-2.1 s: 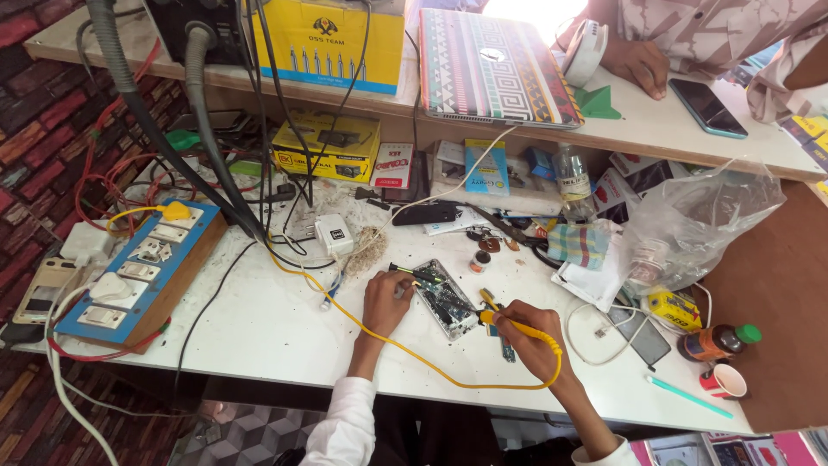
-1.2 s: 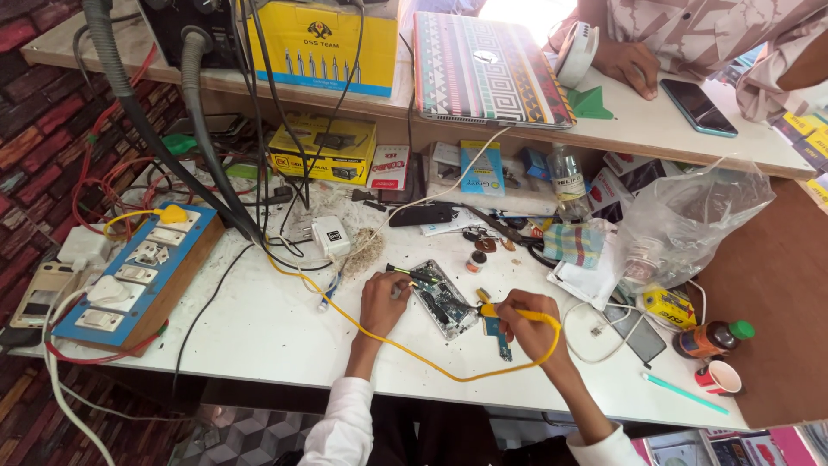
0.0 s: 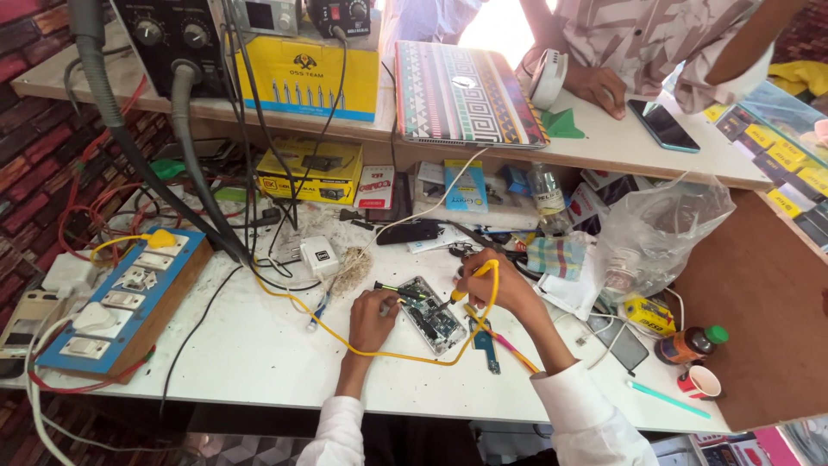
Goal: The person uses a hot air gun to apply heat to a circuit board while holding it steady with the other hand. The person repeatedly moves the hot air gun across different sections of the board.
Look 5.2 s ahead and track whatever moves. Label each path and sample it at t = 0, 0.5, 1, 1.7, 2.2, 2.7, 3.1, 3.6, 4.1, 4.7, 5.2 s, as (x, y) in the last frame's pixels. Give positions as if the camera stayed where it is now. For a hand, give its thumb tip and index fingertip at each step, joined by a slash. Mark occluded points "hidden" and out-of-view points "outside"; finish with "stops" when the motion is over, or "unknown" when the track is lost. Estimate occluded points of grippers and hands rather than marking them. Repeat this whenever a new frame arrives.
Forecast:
right hand: (458, 285)/(468, 293) (459, 284)/(473, 294) (474, 296)/(479, 304) (473, 297)/(479, 307) (467, 292)/(471, 297) (466, 298)/(470, 302) (468, 286)/(482, 291) (466, 300)/(477, 298) (468, 291)/(475, 290) (465, 298)/(476, 298) (478, 297)/(484, 299)

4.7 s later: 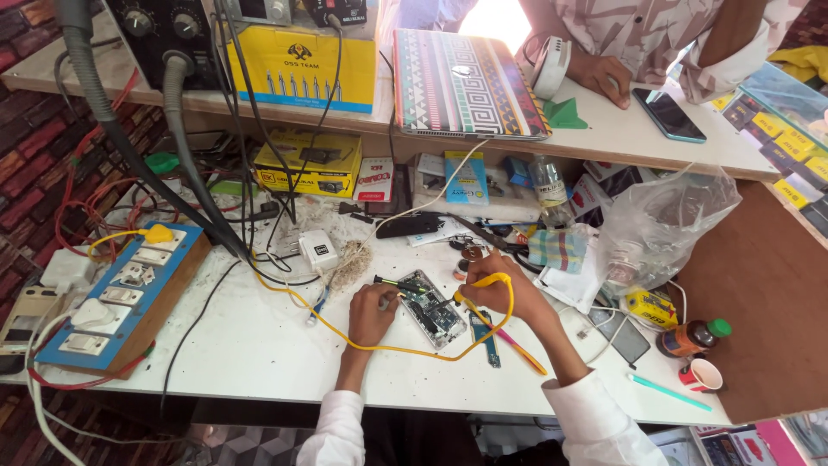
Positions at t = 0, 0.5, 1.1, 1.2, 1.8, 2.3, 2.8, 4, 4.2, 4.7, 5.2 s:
yellow soldering iron: (464, 294) (473, 293) (463, 298) (463, 299) (463, 299) (463, 299) (463, 301) (468, 303) (476, 305) (482, 315) (482, 316)
right hand: (463, 292)/(473, 292) (475, 290)/(482, 293) (464, 295)/(472, 302) (464, 296)/(472, 303) (464, 295)/(471, 302) (463, 296)/(470, 301) (464, 297)/(470, 303) (471, 301)/(475, 308) (482, 305)/(482, 312) (485, 312)/(488, 319) (484, 314)/(487, 321)

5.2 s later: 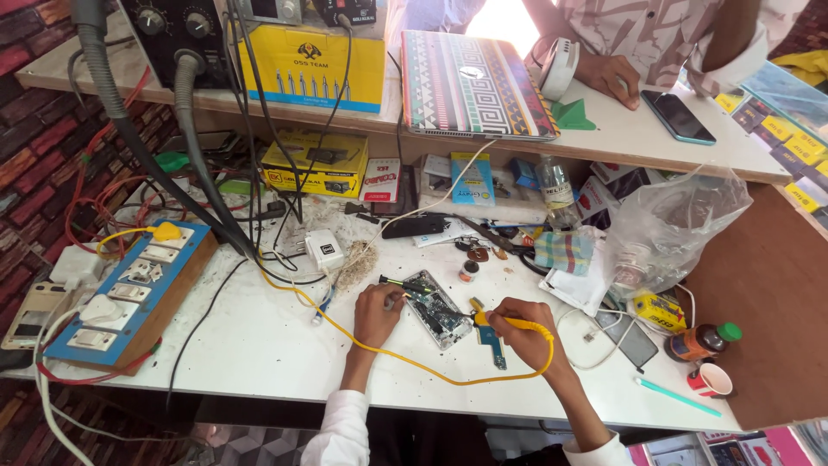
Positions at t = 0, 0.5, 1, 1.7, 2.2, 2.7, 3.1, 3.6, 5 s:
yellow soldering iron: (488, 318) (489, 324) (489, 334) (490, 340) (488, 340) (499, 337) (499, 339) (499, 344) (486, 350)
right hand: (490, 316)/(493, 324) (491, 322)/(494, 329) (491, 338)/(491, 336) (494, 339)/(493, 345) (492, 340)/(491, 347) (506, 337)/(499, 342) (509, 340)/(501, 345) (509, 346)/(499, 354) (490, 352)/(490, 352)

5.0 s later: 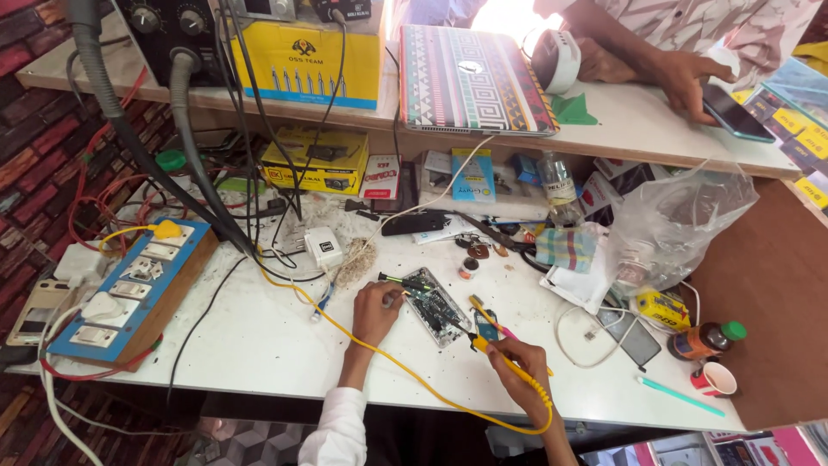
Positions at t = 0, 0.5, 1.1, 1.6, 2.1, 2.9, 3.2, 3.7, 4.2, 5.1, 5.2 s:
yellow soldering iron: (485, 347) (480, 351) (474, 358) (477, 352) (480, 349) (478, 337) (478, 336) (476, 338) (495, 341) (503, 354) (504, 352)
right hand: (490, 350)/(490, 349) (483, 353)/(483, 348) (478, 359)/(479, 356) (484, 354)/(483, 361) (487, 348)/(486, 362) (486, 336)/(483, 349) (486, 335)/(482, 347) (485, 336)/(482, 346) (506, 341)/(498, 351) (514, 354)/(508, 355) (515, 355)/(508, 356)

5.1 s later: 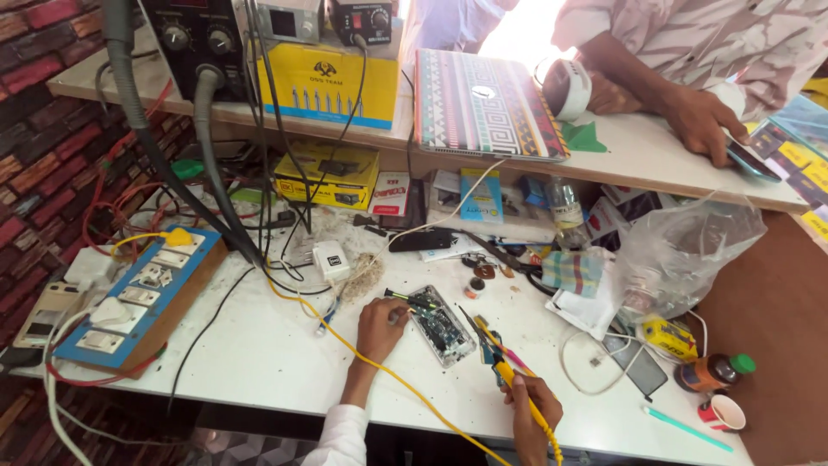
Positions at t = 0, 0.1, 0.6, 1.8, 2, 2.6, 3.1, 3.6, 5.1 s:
yellow soldering iron: (507, 374) (509, 372) (510, 376) (516, 389) (518, 386) (507, 377) (491, 367) (483, 369) (473, 370)
right hand: (519, 375)/(512, 375) (519, 375)/(512, 376) (520, 378)/(514, 383) (530, 390)/(524, 396) (532, 388)/(525, 390) (518, 377)/(512, 383) (501, 369)/(496, 383) (492, 369)/(489, 381) (480, 372)/(479, 375)

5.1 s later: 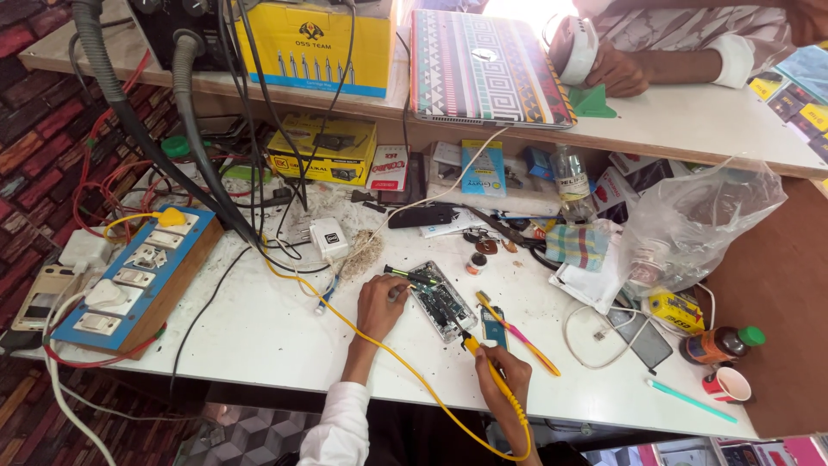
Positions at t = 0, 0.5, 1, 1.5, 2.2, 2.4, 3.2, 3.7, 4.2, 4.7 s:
yellow soldering iron: (475, 348) (486, 347) (481, 345) (490, 344) (483, 344) (481, 344) (486, 347) (495, 345) stops
right hand: (481, 350)/(480, 352) (496, 348)/(493, 362) (490, 345)/(489, 359) (502, 345)/(496, 359) (492, 344)/(490, 360) (489, 344)/(487, 356) (497, 348)/(495, 362) (507, 345)/(500, 358) (502, 334)/(497, 347) (503, 338)/(498, 350)

